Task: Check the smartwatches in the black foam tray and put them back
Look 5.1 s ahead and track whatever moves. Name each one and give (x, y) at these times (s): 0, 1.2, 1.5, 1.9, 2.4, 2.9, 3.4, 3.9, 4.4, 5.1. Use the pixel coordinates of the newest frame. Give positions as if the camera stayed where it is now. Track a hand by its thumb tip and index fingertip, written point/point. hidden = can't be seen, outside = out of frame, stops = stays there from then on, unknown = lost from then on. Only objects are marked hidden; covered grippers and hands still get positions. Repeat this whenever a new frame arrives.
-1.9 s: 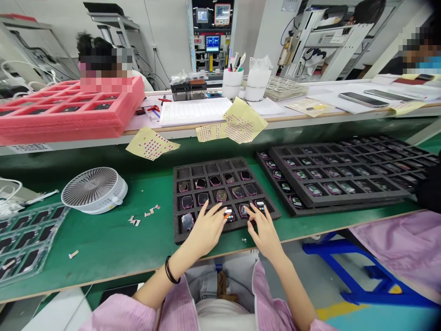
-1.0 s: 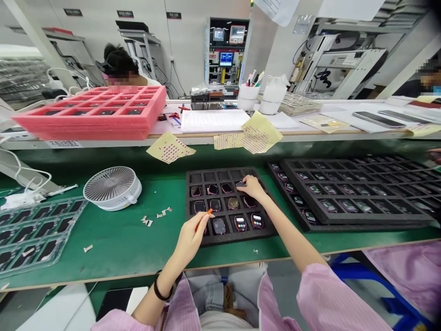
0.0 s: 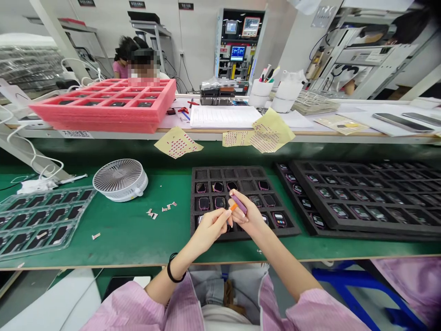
small orange tool: (232, 209) (215, 204) (216, 201) (183, 198) (166, 204) (204, 206) (233, 210) (234, 213) (233, 209) (175, 207)
purple smartwatch: (238, 204) (231, 206) (228, 202) (246, 178) (248, 185) stops
purple smartwatch: (263, 185) (263, 185) (263, 185) (263, 185) (264, 185) (254, 181) (244, 208) (244, 207) (243, 208) (268, 175)
left hand: (231, 210)/(230, 226) (223, 202)/(217, 217) (221, 200)/(216, 210) (190, 197)/(185, 209) (169, 207)/(170, 209) (201, 210)/(206, 209) (231, 212)/(231, 228) (232, 215)/(233, 230) (231, 211)/(230, 226) (180, 208)/(177, 211)
right hand: (232, 191)/(229, 198) (230, 190)/(231, 193) (226, 187)/(226, 191) (242, 174)/(243, 176) (262, 181)/(265, 184) (251, 179)/(252, 177) (238, 194)/(239, 199) (238, 195)/(240, 201) (235, 195)/(236, 205) (261, 172)/(262, 174)

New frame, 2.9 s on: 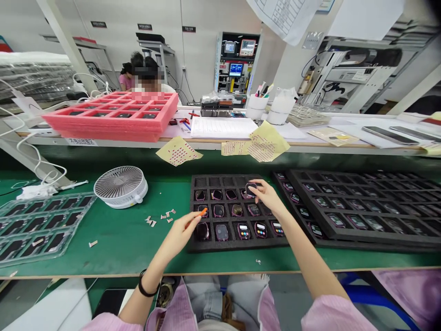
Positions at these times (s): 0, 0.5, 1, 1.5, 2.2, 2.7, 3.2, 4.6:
small orange tool: (203, 212) (232, 216) (233, 220) (231, 215) (174, 213) (187, 207) (236, 217) (226, 214)
purple smartwatch: (252, 188) (241, 213) (242, 212) (240, 213) (266, 182) (262, 191) stops
purple smartwatch: (268, 207) (268, 207) (268, 207) (268, 207) (268, 207) (267, 206) (253, 206) (239, 214)
left hand: (200, 216)/(205, 216) (229, 218)/(230, 235) (230, 221)/(231, 237) (229, 217)/(229, 233) (180, 214)/(177, 218) (187, 210)/(187, 213) (231, 220)/(234, 229) (236, 214)/(230, 224)
right hand: (250, 187)/(250, 184) (236, 200)/(237, 205) (236, 202)/(238, 207) (233, 201)/(235, 212) (259, 179)/(260, 181) (265, 202)/(272, 208) (254, 203)/(250, 199) (234, 205)/(236, 206)

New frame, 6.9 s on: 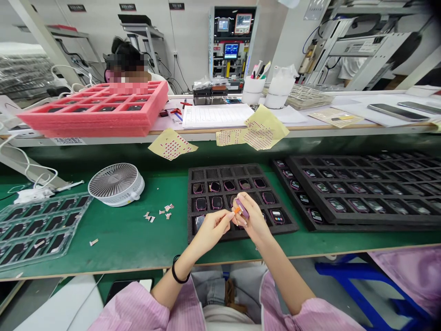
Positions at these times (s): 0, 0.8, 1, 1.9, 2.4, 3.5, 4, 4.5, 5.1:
small orange tool: (236, 211) (222, 210) (189, 204) (220, 210) (220, 211) (223, 215) stops
purple smartwatch: (243, 209) (234, 209) (253, 193) (251, 197) stops
purple smartwatch: hidden hidden hidden (237, 210) (242, 219) (242, 221) (237, 219) (241, 209) (244, 203)
left hand: (234, 212)/(235, 225) (231, 208)/(226, 217) (198, 204)/(192, 215) (218, 214)/(221, 216) (221, 214)/(223, 216) (224, 218)/(226, 220) (223, 219)/(226, 221) (224, 219)/(226, 221) (227, 218)/(230, 224)
right hand: (239, 195)/(240, 203) (232, 198)/(232, 199) (247, 188)/(248, 192) (228, 198)/(226, 198) (240, 222)/(237, 218) (246, 231)/(236, 220) (242, 225)/(233, 220) (234, 215)/(233, 208) (242, 201)/(243, 198)

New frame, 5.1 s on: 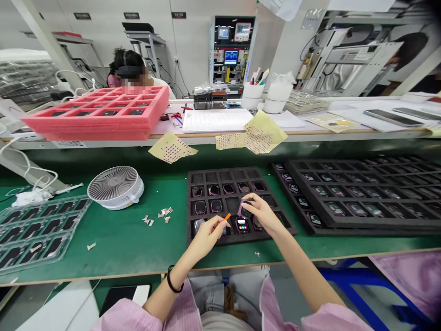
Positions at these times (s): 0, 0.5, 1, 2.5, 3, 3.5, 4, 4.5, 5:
small orange tool: (226, 218) (230, 218) (231, 218) (181, 208) (173, 206) (201, 209) (216, 211) stops
purple smartwatch: (243, 207) (237, 214) (237, 215) (238, 198) (237, 200) (235, 202) stops
purple smartwatch: (216, 206) (216, 206) (216, 206) (216, 206) (216, 206) (213, 201) (221, 206) (220, 208) (222, 214)
left hand: (227, 222)/(229, 228) (230, 218)/(231, 232) (231, 220)/(233, 234) (189, 206)/(184, 219) (171, 210)/(176, 212) (200, 212)/(204, 218) (215, 213)/(216, 226) stops
right hand: (241, 204)/(243, 201) (232, 202)/(234, 209) (232, 203)/(234, 211) (233, 194)/(233, 194) (219, 203)/(222, 203) (211, 199)/(211, 195) (218, 194)/(220, 199) (215, 196)/(219, 202) (215, 199)/(219, 206)

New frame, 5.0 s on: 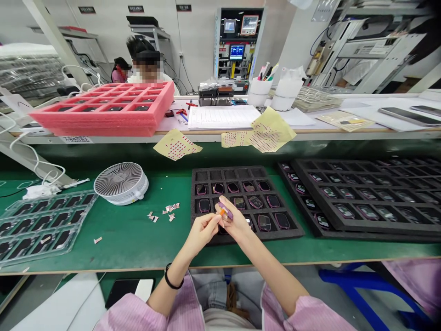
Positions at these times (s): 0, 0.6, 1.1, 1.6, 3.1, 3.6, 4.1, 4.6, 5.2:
small orange tool: (221, 212) (190, 206) (173, 209) (189, 208) (184, 208) (168, 213) (164, 213) (171, 211) (200, 203)
purple smartwatch: (227, 213) (227, 199) (223, 202) (220, 205) stops
purple smartwatch: (204, 205) (204, 205) (203, 206) (197, 200) (197, 209) (201, 202) (201, 207) stops
purple smartwatch: (204, 226) (204, 226) (204, 226) (204, 226) (204, 226) (204, 226) (204, 226) (200, 225) (219, 209)
left hand: (221, 215)/(222, 227) (199, 207)/(193, 217) (175, 211)/(177, 213) (188, 212)/(191, 220) (195, 208)/(191, 217) (175, 211)/(173, 220) (167, 214)/(166, 221) (173, 215)/(174, 216) (199, 208)/(202, 207)
right hand: (220, 197)/(224, 205) (223, 192)/(225, 192) (205, 205)/(209, 206) (197, 202)/(194, 194) (196, 201)/(197, 199) (201, 201)/(197, 199) (210, 214)/(207, 205) (200, 224)/(199, 222) (220, 202)/(221, 198)

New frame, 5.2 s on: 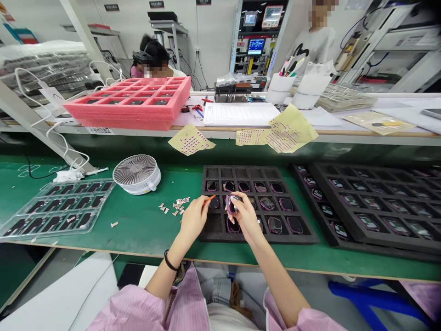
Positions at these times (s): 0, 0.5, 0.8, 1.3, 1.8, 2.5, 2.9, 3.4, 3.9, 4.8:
small orange tool: (211, 198) (229, 210) (229, 212) (214, 208) (179, 208) (206, 205) (234, 215) (238, 218) (233, 214) (174, 203)
purple smartwatch: (232, 205) (236, 206) (235, 210) (226, 212) (213, 221) stops
purple smartwatch: (233, 225) (233, 225) (233, 225) (233, 225) (233, 225) (232, 219) (240, 211) (242, 215) (240, 214) (238, 221)
left hand: (210, 202)/(213, 202) (229, 213)/(230, 223) (229, 215)/(229, 227) (225, 208)/(220, 216) (185, 207)/(179, 216) (205, 208)/(208, 210) (232, 217)/(233, 229) (237, 219)/(236, 233) (235, 213)/(233, 228) (179, 203)/(177, 210)
right hand: (232, 198)/(233, 195) (233, 195)/(235, 199) (231, 198)/(230, 201) (223, 203)/(223, 203) (209, 218)/(206, 217) (228, 217)/(228, 211) (239, 203)/(239, 204) (237, 203)/(238, 209) (235, 203)/(238, 213) (245, 216)/(241, 215)

